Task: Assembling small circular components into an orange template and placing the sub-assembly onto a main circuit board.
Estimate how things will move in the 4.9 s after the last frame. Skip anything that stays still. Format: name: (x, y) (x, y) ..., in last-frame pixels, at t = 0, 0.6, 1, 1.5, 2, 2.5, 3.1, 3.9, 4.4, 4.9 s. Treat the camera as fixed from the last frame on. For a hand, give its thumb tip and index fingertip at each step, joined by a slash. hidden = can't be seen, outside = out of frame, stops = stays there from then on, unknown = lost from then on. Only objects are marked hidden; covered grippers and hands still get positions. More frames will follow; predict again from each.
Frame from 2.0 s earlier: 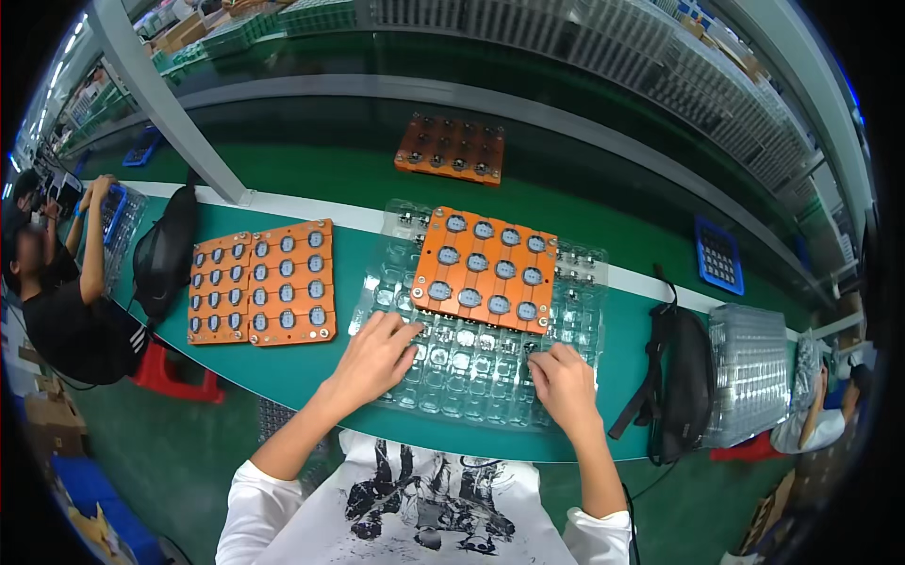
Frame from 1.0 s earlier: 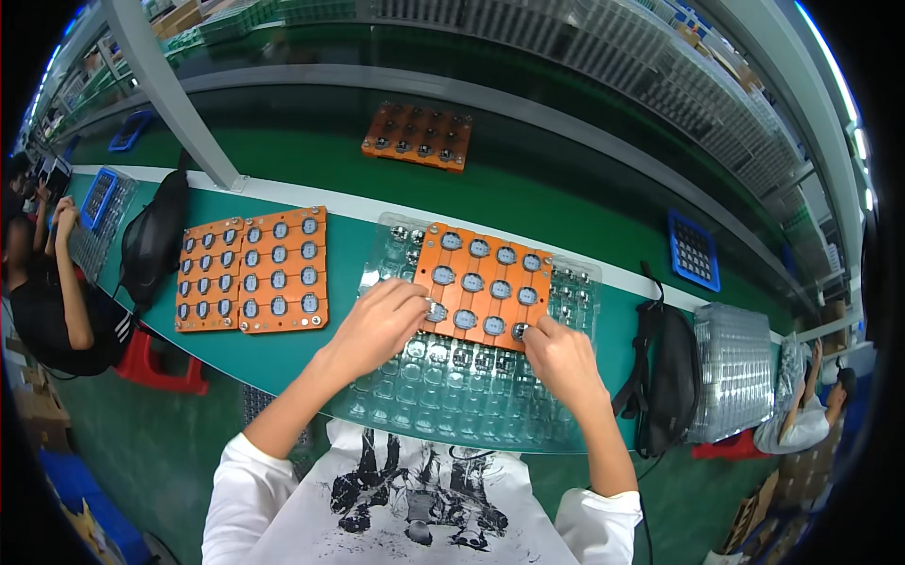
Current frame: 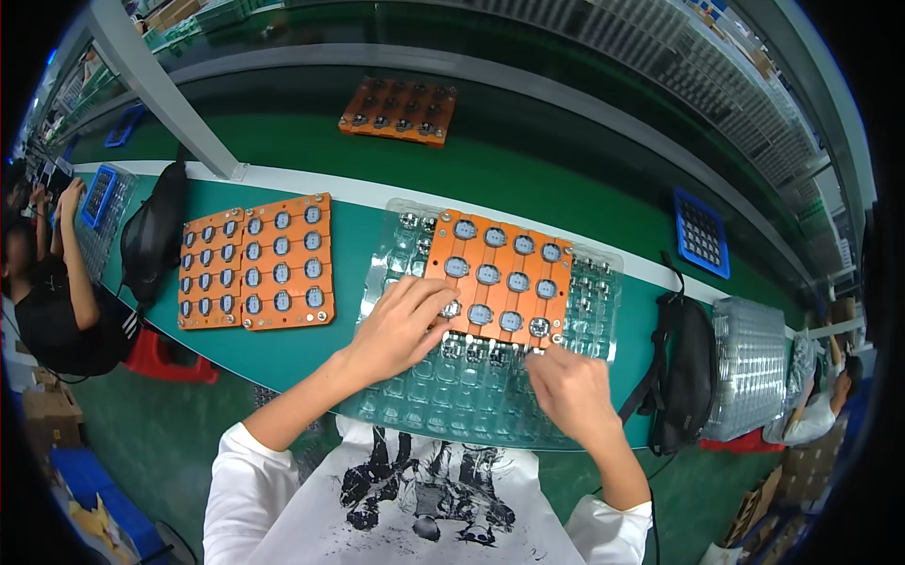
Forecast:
small round circuit component: hidden (456, 342) (484, 315) stops
small round circuit component: hidden hidden hidden hidden (565, 345) (526, 284) (517, 281) stops
small round circuit component: hidden hidden hidden hidden hidden hidden hidden (607, 300) (565, 253) (523, 245)
left hand: (446, 322)/(448, 308) (442, 371)/(449, 356) (469, 328)/(475, 322) (458, 379)/(465, 369) (446, 289)/(446, 281) (444, 279)/(450, 268) (451, 278)/(453, 272) (412, 245)/(419, 228) (422, 229)/(423, 225) (463, 228)/(460, 224)
right hand: (535, 371)/(537, 369) (517, 336)/(522, 332) (509, 377)/(510, 373) (554, 300)/(553, 297) (576, 354)/(577, 350) (544, 303)/(546, 302) (529, 292)/(528, 294) (611, 302)/(610, 297) (575, 259)/(573, 254) (528, 247)/(528, 246)

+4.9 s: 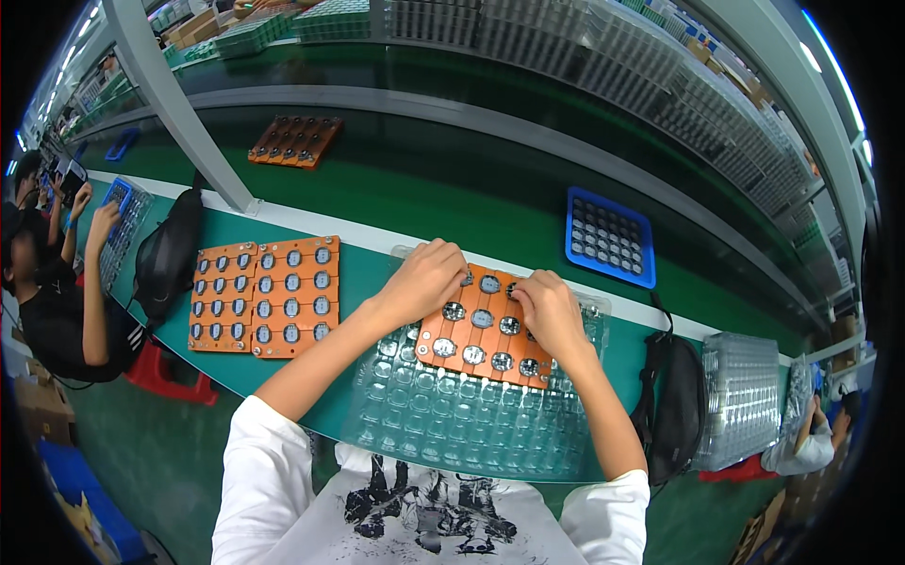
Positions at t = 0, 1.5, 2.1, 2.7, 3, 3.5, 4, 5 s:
left hand: (459, 275)/(457, 272) (448, 278)/(455, 274) (416, 261)/(414, 260) (475, 329)/(479, 323) (468, 326)/(472, 320) (473, 328)/(481, 319) (473, 281)/(481, 250) (425, 314)/(452, 263)
right hand: (519, 293)/(519, 292) (554, 301)/(557, 299) (547, 306)/(551, 302) (578, 354)/(577, 349) (550, 305)/(550, 299) (493, 293)/(498, 295) (535, 280)/(547, 248) (507, 369)/(509, 365)

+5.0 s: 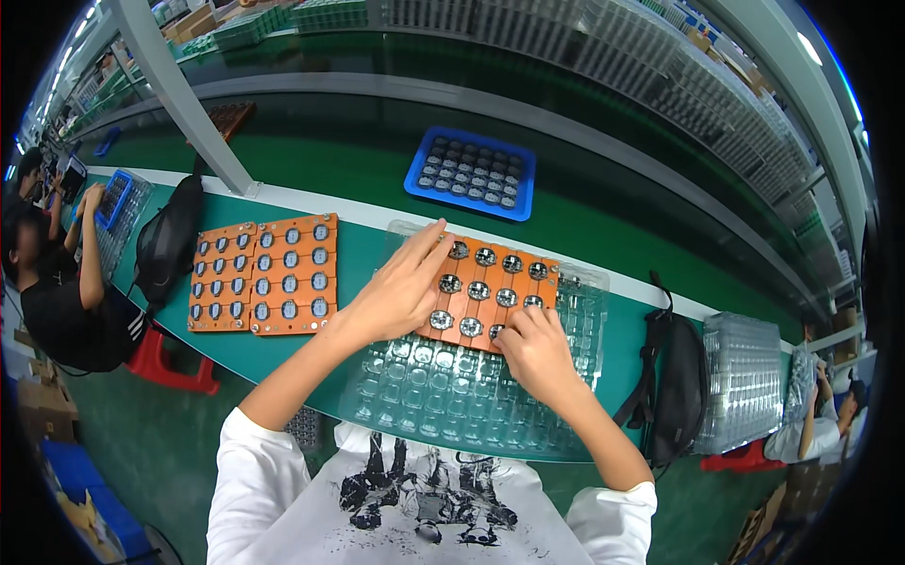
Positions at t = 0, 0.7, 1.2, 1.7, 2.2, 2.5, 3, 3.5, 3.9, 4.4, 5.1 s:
orange template with twelve slots: (489, 295) (489, 295) (489, 295) (489, 295) (489, 295) (489, 295) (497, 295) (495, 285) (499, 197) (479, 186) (452, 175)
clear plastic component tray: (475, 364) (475, 364) (475, 364) (475, 364) (475, 364) (475, 364) (475, 364) (475, 364) (475, 364) (488, 344) (479, 344)
small round circuit component: (458, 250) (459, 250) (463, 250) (464, 249) (480, 247) (480, 247) (480, 247) (480, 247) (480, 247) hidden hidden
left hand: (422, 287)/(448, 235) (452, 257)/(455, 252) (447, 254)/(451, 249) (444, 255)/(450, 253) (446, 292)/(444, 284) (446, 292)/(442, 286) (420, 291)/(424, 285) (439, 258)/(441, 258) (437, 175)/(446, 174) (432, 167)/(440, 169) (411, 161)/(396, 133)
right hand: (505, 343)/(506, 339) (552, 318)/(559, 312) (562, 317)/(565, 315) (555, 316)/(555, 315) (559, 314)/(558, 307) (554, 312)/(553, 306) (551, 311)/(546, 309) (557, 314)/(542, 308) (598, 321)/(613, 302) (573, 356)/(588, 334) (579, 309)/(580, 303)

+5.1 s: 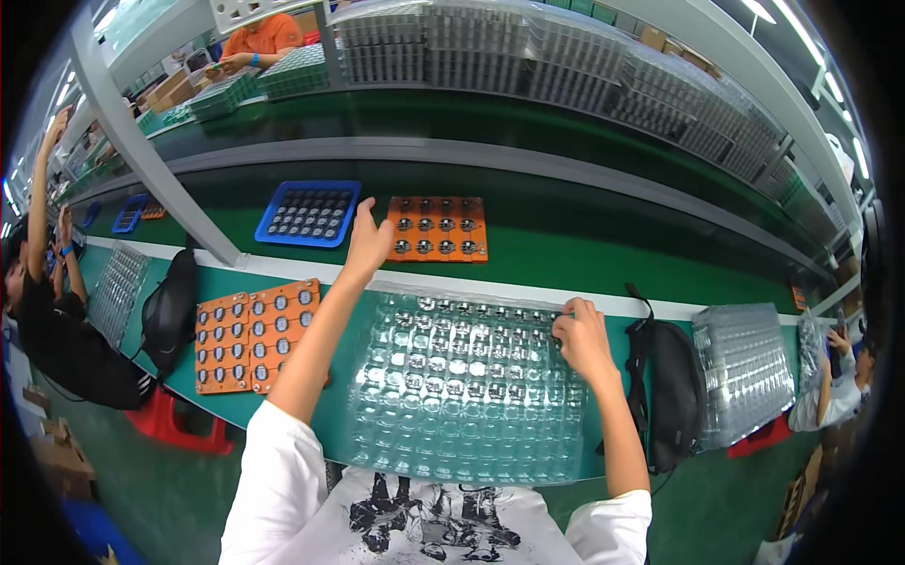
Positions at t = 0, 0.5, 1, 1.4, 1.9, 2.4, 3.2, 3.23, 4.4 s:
orange template with twelve slots: (281, 328) (281, 328) (281, 328) (295, 342) (307, 342) (334, 354) (472, 433) (473, 433) (490, 425)
clear plastic component tray: (467, 381) (458, 383) (458, 383) (458, 383) (458, 383) (458, 383) (483, 367) (483, 367) (492, 362)
left hand: (384, 221)/(368, 197) (235, 379)/(227, 361) (277, 405)/(258, 389) (290, 408)/(272, 392) (284, 416)/(269, 393) (253, 392)/(241, 357) (375, 382)/(394, 351) (374, 381)/(393, 351) (434, 406)/(435, 398)
right hand: (560, 335)/(559, 329) (538, 325)/(542, 316) (321, 277)/(323, 259) (298, 279)/(325, 282) (309, 273)/(328, 278) (391, 306)/(384, 316) (543, 414)/(528, 425) (543, 412)/(530, 424) (537, 385)/(536, 381)

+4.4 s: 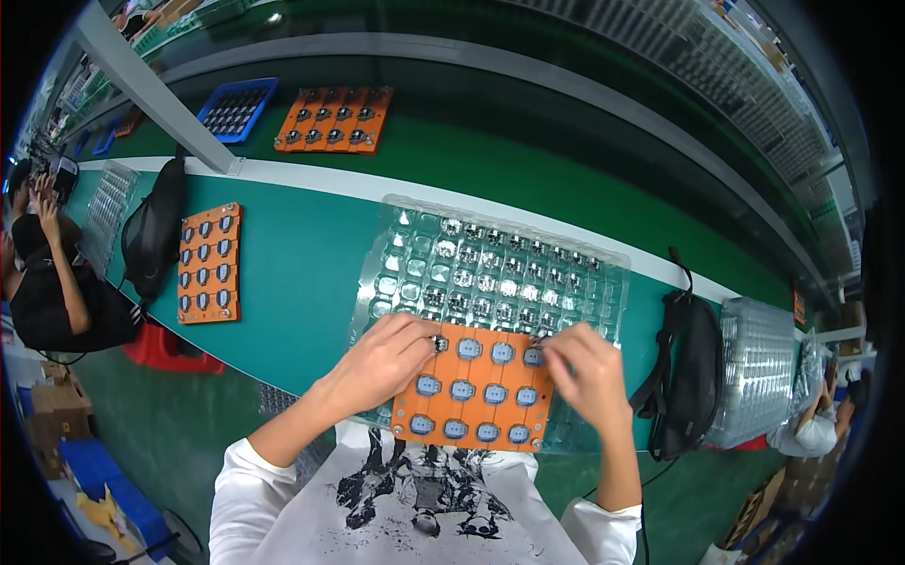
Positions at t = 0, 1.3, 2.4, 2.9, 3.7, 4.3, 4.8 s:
small round circuit component: (539, 340) (486, 346) stops
small round circuit component: hidden (607, 269) (518, 350) stops
small round circuit component: hidden hidden hidden (591, 275) (555, 352) stops
left hand: (426, 358)/(428, 350) (448, 271)/(444, 267) (440, 401)/(438, 395) (465, 353)/(461, 343) (488, 389)/(485, 381) (478, 405)/(476, 397) (495, 339)/(491, 326)
right hand: (553, 351)/(554, 347) (610, 282)/(610, 268) (522, 364)/(524, 359) (589, 285)/(592, 278) (555, 364)/(561, 360) (552, 366)/(559, 365) (583, 311)/(585, 302)

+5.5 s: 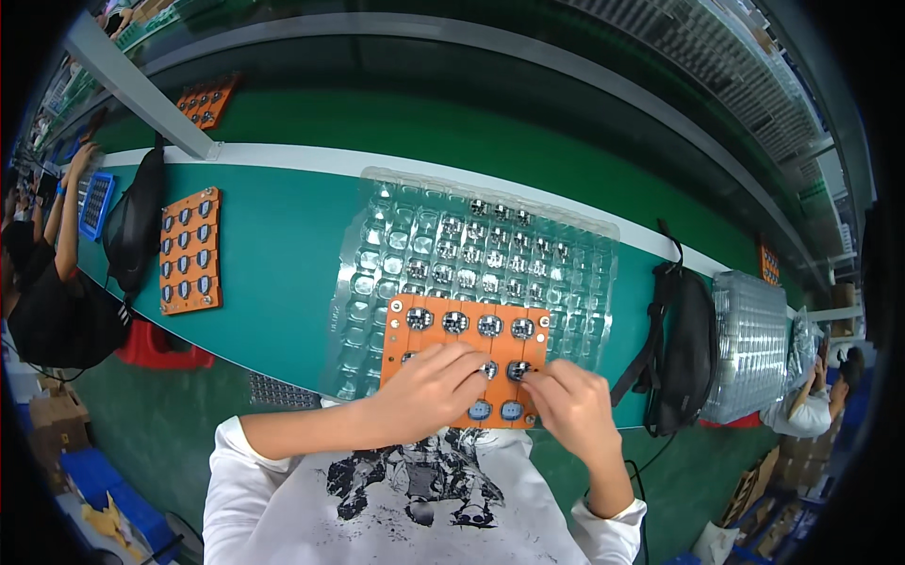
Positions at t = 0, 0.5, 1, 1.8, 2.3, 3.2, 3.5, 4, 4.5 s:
small round circuit component: hidden hidden hidden (563, 255) (528, 322) (501, 415) stops
left hand: (472, 390)/(474, 380) (465, 399)/(473, 385) (465, 395)/(475, 382) (457, 336)/(467, 315) (436, 231)/(438, 221) (389, 429)/(394, 421) (387, 429)/(393, 420) (379, 429)/(391, 418) (397, 428)/(395, 415)
right hand: (531, 385)/(533, 382) (521, 398)/(524, 394) (512, 395)/(518, 379) (573, 262)/(573, 260) (542, 338)/(543, 332) (506, 435)/(509, 430) (503, 436)/(508, 432) (505, 437)/(508, 432) (511, 428)/(514, 421)

